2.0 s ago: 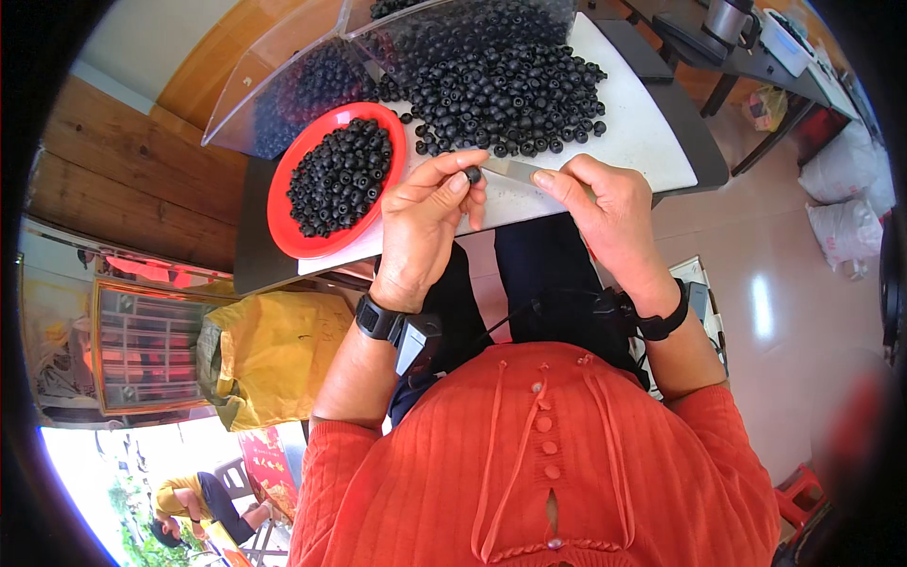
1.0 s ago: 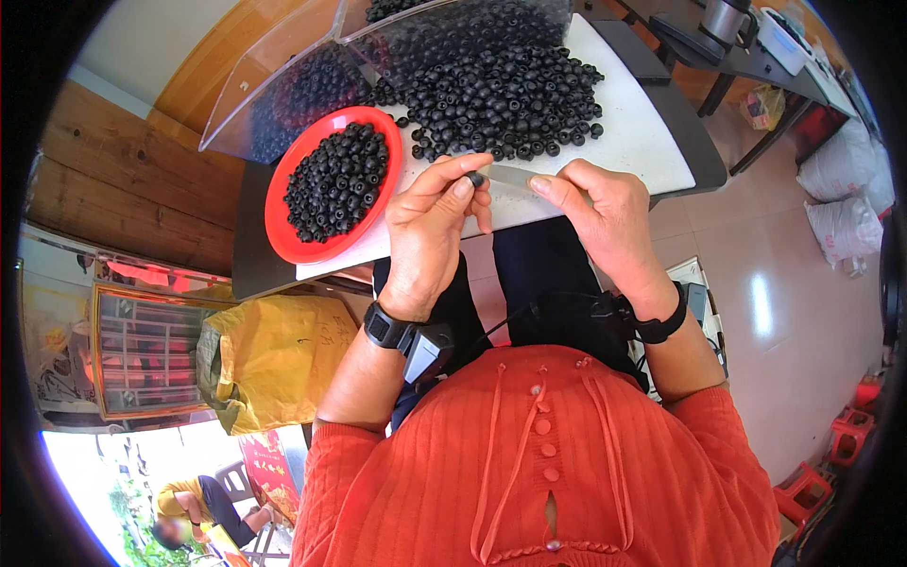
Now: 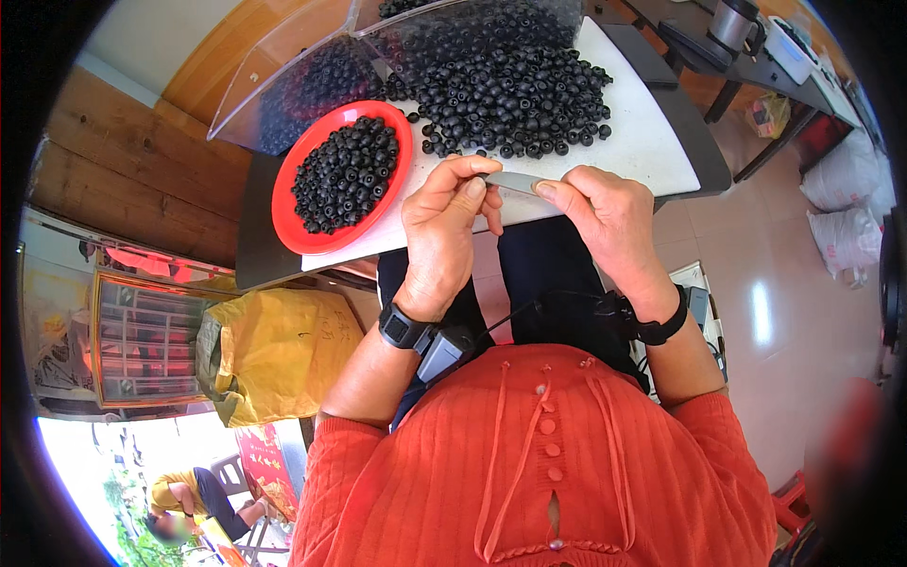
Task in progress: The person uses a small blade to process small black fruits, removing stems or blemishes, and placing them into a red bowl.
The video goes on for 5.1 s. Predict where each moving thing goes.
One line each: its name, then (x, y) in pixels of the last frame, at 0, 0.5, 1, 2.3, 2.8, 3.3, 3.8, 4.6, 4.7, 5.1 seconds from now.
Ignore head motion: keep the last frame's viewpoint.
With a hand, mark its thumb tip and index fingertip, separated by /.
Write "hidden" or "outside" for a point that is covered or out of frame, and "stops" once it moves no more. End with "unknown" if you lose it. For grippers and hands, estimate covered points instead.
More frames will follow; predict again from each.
small knife: (530, 184) (563, 173) (570, 176) (575, 176) (571, 182) (559, 185) (560, 184) (533, 174) stops
small black fruit: hidden (479, 158) (479, 158) (479, 158) (479, 158) (479, 158) (478, 165) (476, 177) stops
left hand: (478, 181)/(494, 163) (330, 155)/(314, 134) (337, 306)/(343, 310) (426, 335)/(431, 340) (358, 323)/(365, 323) (471, 180)/(463, 167) (486, 162)/(473, 153) (465, 175)/(482, 157) (466, 175)/(482, 156) (480, 180)/(494, 152)
right hand: (542, 186)/(575, 204) (573, 177)/(574, 192) (580, 182)/(579, 192) (582, 181)/(579, 191) (585, 184)/(578, 191) (575, 188)/(576, 201) (575, 188)/(577, 202) (548, 176)/(573, 201) stops

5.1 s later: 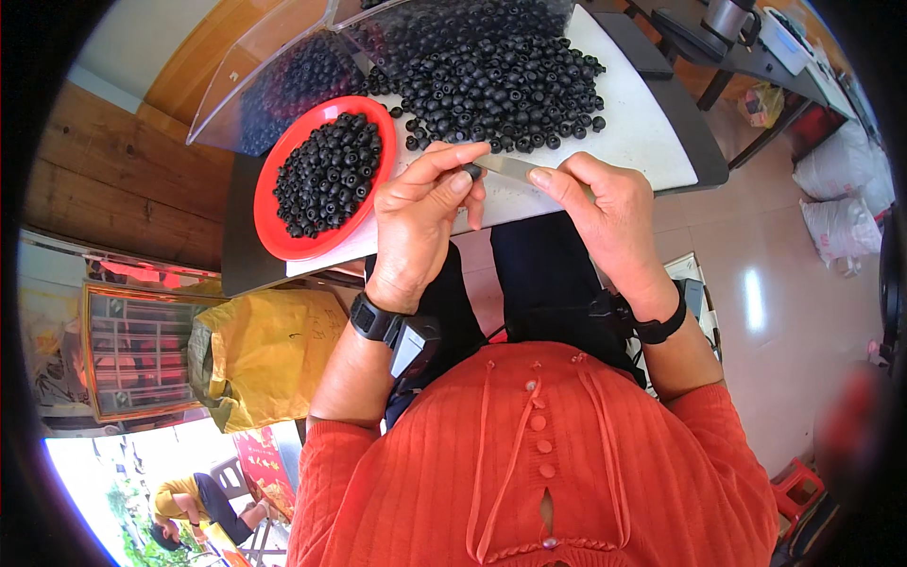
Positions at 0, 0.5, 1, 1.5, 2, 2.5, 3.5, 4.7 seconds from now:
small knife: (522, 172) (522, 173) (555, 163) (554, 166) (549, 163) (546, 166) (544, 166) (532, 172)
small black fruit: (471, 172) (474, 171) (314, 149) hidden hidden hidden hidden hidden
small black fruit: hidden hidden hidden hidden (451, 168) (458, 166) (470, 164) (485, 170)
left hand: (468, 177)/(483, 146) (471, 174)/(487, 149) (321, 159)/(323, 135) (447, 151)/(438, 142) (452, 179)/(441, 159) (446, 169)/(444, 159) (466, 176)/(478, 157) (482, 175)/(500, 148)
right hand: (538, 172)/(570, 198) (538, 175)/(568, 200) (571, 169)/(573, 187) (570, 170)/(570, 187) (566, 169)/(568, 186) (563, 171)/(566, 186) (564, 172)/(582, 198) (547, 174)/(579, 197)

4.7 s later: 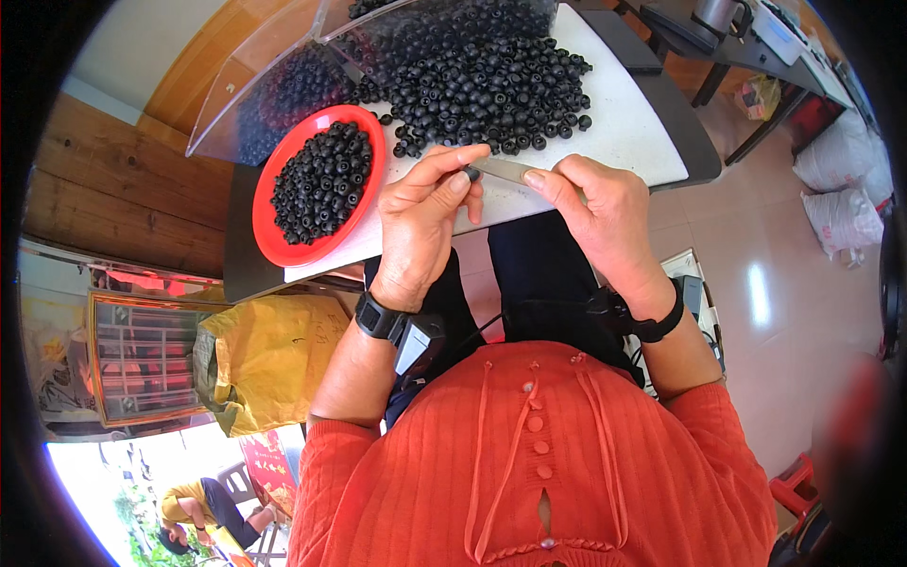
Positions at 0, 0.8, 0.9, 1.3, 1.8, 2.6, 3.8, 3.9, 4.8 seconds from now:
small knife: (517, 173) (517, 181) (511, 190) (611, 133) (563, 128) (522, 152) (511, 172) stops
left hand: (468, 178)/(484, 151) (469, 184)/(485, 166) (472, 190)/(487, 172) (332, 169)/(334, 146) (455, 147)/(459, 128) (457, 184)/(464, 165) (458, 179)/(470, 155) stops
right hand: (532, 175)/(567, 196) (529, 185)/(569, 202) (526, 190)/(564, 204) (616, 142)/(589, 143) (578, 156)/(559, 147) (534, 163)/(540, 161) (525, 177)/(542, 181) stops

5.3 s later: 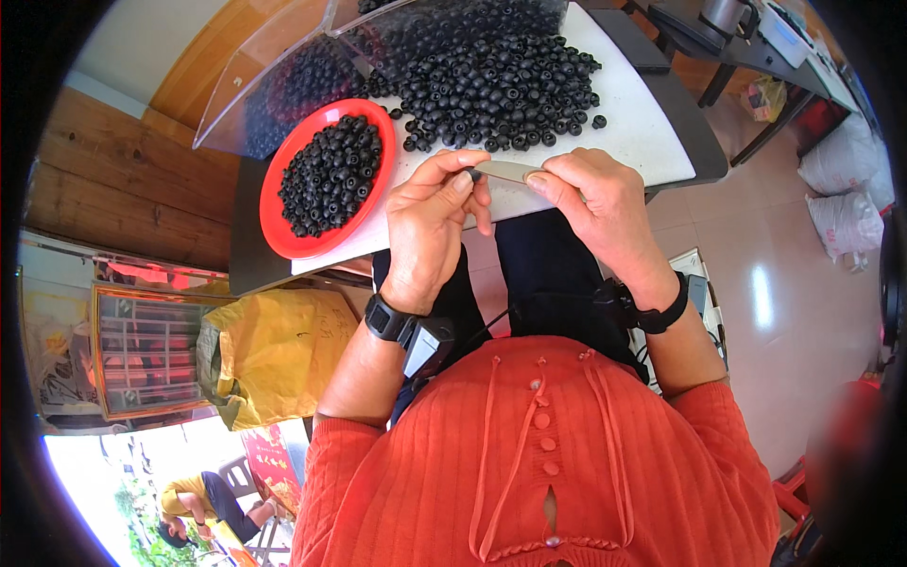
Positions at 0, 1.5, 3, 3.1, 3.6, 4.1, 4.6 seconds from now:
small knife: (520, 173) (585, 142) (585, 150) stops
left hand: (464, 172)/(482, 152) (523, 174)/(522, 121) (457, 195)/(457, 176) (452, 194)/(449, 177) (451, 191)/(446, 179) (436, 192)/(439, 180) (435, 185)/(438, 171)
right hand: (533, 181)/(551, 181) (599, 154)/(590, 157) (598, 160)/(594, 159) stops

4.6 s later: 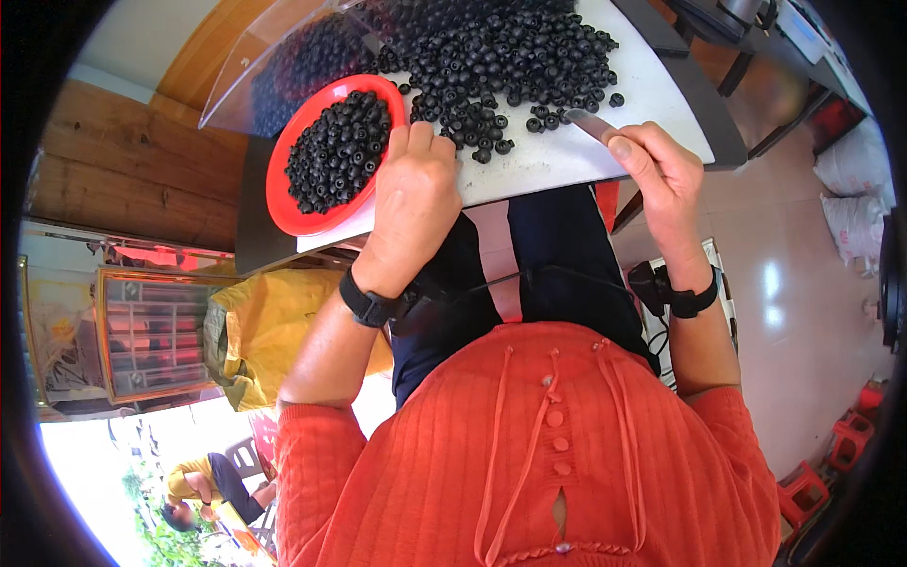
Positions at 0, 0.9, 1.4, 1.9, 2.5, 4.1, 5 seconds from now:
small knife: (601, 130) (623, 168) (525, 153) (520, 154) (522, 158) (575, 123) (575, 124)
small black fruit: (482, 156) (482, 156) (482, 156) (482, 156) (482, 156) (482, 156) (499, 164)
left hand: (446, 161)/(449, 147) (435, 174)/(442, 167) (450, 158)/(469, 138) (462, 158)/(480, 129) (461, 160)/(481, 134) (418, 154)/(418, 138) (491, 163)/(490, 156)
right hand: (613, 142)/(614, 143) (635, 176)/(645, 175) (537, 159)/(561, 169) (534, 156)/(561, 172) (534, 162)/(567, 177) (588, 135)/(597, 148) (591, 133)/(593, 144)

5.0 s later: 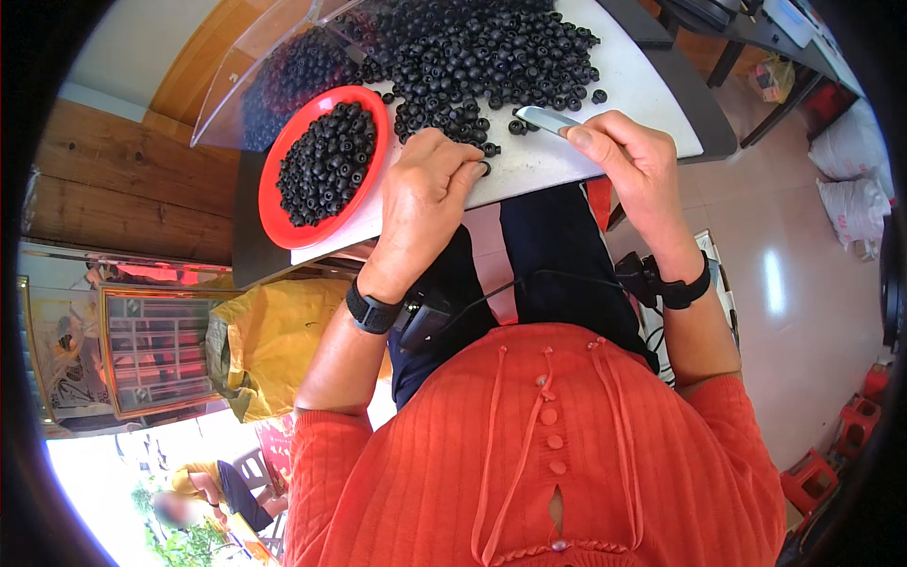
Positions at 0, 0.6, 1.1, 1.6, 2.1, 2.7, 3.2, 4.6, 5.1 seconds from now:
small knife: (557, 125) (555, 128) (548, 132) (529, 155) (523, 157) (521, 159) (522, 161) (541, 151) (527, 165)
left hand: (476, 168)/(475, 161) (481, 175)/(487, 161) (479, 176)/(488, 163) (464, 170)/(481, 147) (467, 168)/(484, 138) (466, 169)/(485, 141) (467, 172)/(486, 142) (465, 173)/(483, 146) (471, 176)/(486, 150)
right hand: (573, 133)/(577, 144) (570, 135)/(581, 149) (567, 138)/(586, 154) (545, 159)/(571, 174) (535, 160)/(572, 176) (533, 163)/(572, 175) (535, 166)/(571, 176) (553, 157)/(576, 174) (542, 168)/(569, 173)

